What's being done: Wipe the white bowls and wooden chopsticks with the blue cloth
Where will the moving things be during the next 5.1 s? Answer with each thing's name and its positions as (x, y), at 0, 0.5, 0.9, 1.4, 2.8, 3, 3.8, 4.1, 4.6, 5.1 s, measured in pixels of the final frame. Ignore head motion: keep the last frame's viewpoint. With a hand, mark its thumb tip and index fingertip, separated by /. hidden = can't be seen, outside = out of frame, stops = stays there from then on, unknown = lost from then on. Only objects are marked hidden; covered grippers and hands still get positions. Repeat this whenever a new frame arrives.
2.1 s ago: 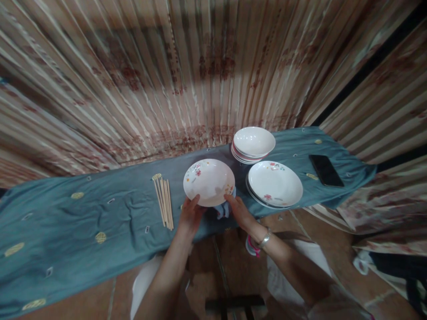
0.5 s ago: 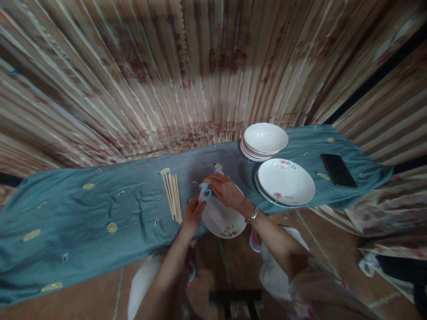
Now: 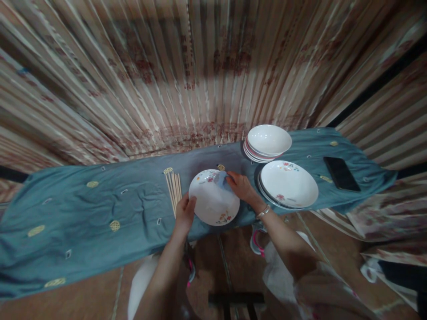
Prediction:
white floral bowl: (213, 197) (198, 181) (198, 178) (208, 184) (209, 174) (216, 171) (247, 175) (278, 182) (328, 184) (330, 186)
light blue cloth: (222, 180) (221, 190) (215, 197) (228, 183) (221, 195) (231, 192) (263, 182) (304, 164) (338, 161) (327, 166)
left hand: (198, 196)/(199, 191) (190, 189)/(185, 181) (195, 190)/(180, 179) (191, 193)/(196, 192) (207, 191)/(201, 182) (208, 189)/(207, 185) (220, 188)/(217, 182) (238, 191)/(237, 185) (275, 188)/(270, 183) (287, 189)/(279, 187)
right hand: (227, 178)/(224, 177) (219, 186)/(224, 194) (214, 191)/(214, 197) (228, 180)/(227, 184) (218, 190)/(218, 199) (228, 186)/(228, 197) (268, 176)/(259, 186) (305, 164)/(293, 175) (340, 162)/(336, 178) (330, 166)/(330, 182)

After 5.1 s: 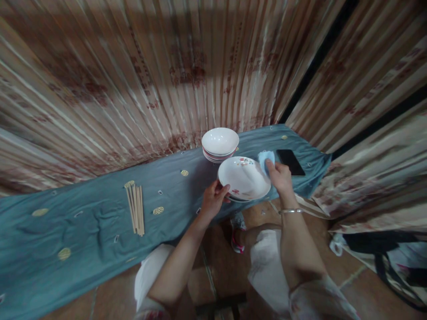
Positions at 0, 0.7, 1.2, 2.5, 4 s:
light blue cloth: (266, 160) (262, 161) (259, 156) (168, 188) (166, 189)
left hand: (231, 186)/(227, 184) (226, 182)/(222, 172) (223, 184)/(220, 173) (147, 226)/(145, 220) (148, 228)/(146, 227)
right hand: (266, 160)/(271, 173) (263, 162)/(262, 172) (260, 160)/(257, 167) (172, 181)/(181, 194) (170, 182)/(178, 196)

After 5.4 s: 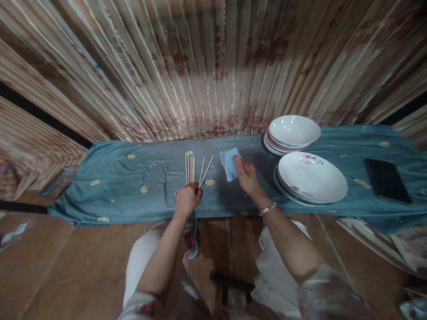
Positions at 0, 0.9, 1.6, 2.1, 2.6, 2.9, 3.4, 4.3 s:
light blue cloth: (230, 164) hidden (240, 158) (244, 156) (226, 167) (223, 169) (226, 168) (245, 156)
wooden chopstick: (206, 173) (221, 153) (237, 176) (238, 175) (230, 160) (227, 161) (230, 160) (238, 175)
left hand: (199, 190)/(198, 191) (220, 181)/(220, 183) (232, 194)/(233, 195) (234, 192)/(229, 193) (226, 183)/(225, 186) (224, 181)/(222, 186) (227, 183)/(223, 185) (233, 190)/(232, 195)

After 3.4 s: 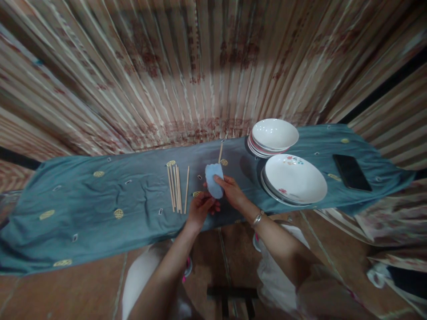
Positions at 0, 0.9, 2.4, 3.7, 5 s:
light blue cloth: (214, 180) (233, 165) (220, 198) (225, 175) (234, 168)
wooden chopstick: (218, 170) (227, 185) (209, 186) (217, 169) (228, 187)
left hand: (218, 197)/(213, 198) (224, 202)/(224, 207) (196, 187)/(202, 178) (212, 193)/(213, 191) (224, 203)/(224, 204)
right hand: (214, 176)/(207, 182) (233, 159)/(226, 163) (216, 198)/(221, 205) (229, 169)/(219, 175) (235, 164)/(227, 165)

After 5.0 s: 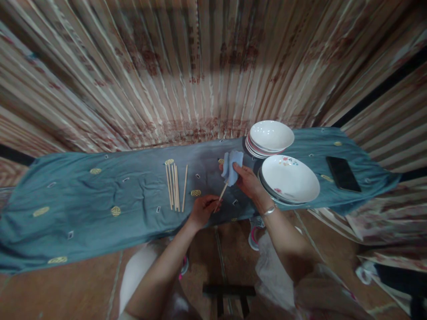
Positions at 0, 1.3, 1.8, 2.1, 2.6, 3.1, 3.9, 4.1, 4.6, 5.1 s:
light blue cloth: (232, 167) (234, 166) (252, 156) (248, 160) (242, 166) (226, 181) (234, 167) (234, 164) (224, 170) (214, 175)
wooden chopstick: (225, 186) (229, 186) (229, 184) (225, 182) (238, 187) (239, 193) (239, 172) (239, 173) (223, 165) (223, 165)
left hand: (222, 202)/(222, 202) (223, 204)/(219, 205) (224, 202)/(220, 203) (223, 199)/(221, 198) (219, 194)/(220, 192) (213, 181)/(219, 179) (232, 187)/(236, 175) (231, 186)/(235, 176) (182, 184)/(185, 180) (177, 191)/(179, 188)
right hand: (232, 163)/(225, 165) (233, 162)/(226, 164) (252, 154)/(245, 155) unknown

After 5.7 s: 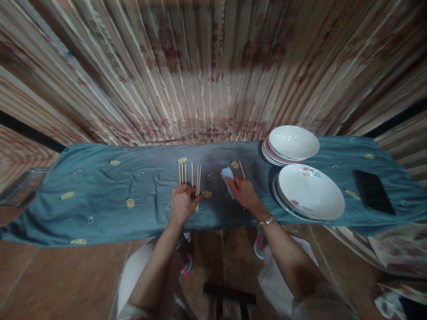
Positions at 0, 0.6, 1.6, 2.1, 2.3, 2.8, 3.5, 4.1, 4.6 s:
light blue cloth: (228, 180) (228, 181) (228, 181) (219, 185) (222, 184) (220, 183) (237, 172) (228, 177) (222, 183)
pair of wooden chopsticks: (198, 185) (201, 182) (222, 174) (223, 172) (227, 170) (226, 171) (234, 185) (230, 180) (229, 171)
left hand: (200, 195)/(197, 192) (196, 194)/(196, 196) (221, 189)/(220, 193) (222, 187)/(220, 191) (225, 188)/(222, 192) (222, 186)/(221, 193) (232, 195)/(228, 198) (228, 191)/(225, 197) (223, 187)/(222, 197)
right hand: (227, 180)/(227, 180) (233, 172)/(226, 181) (234, 168)/(219, 175) (219, 182)/(215, 190) (222, 182)/(218, 189) (221, 184)/(216, 186) (242, 168)/(240, 174) (232, 175)/(230, 180) (224, 183)/(221, 186)

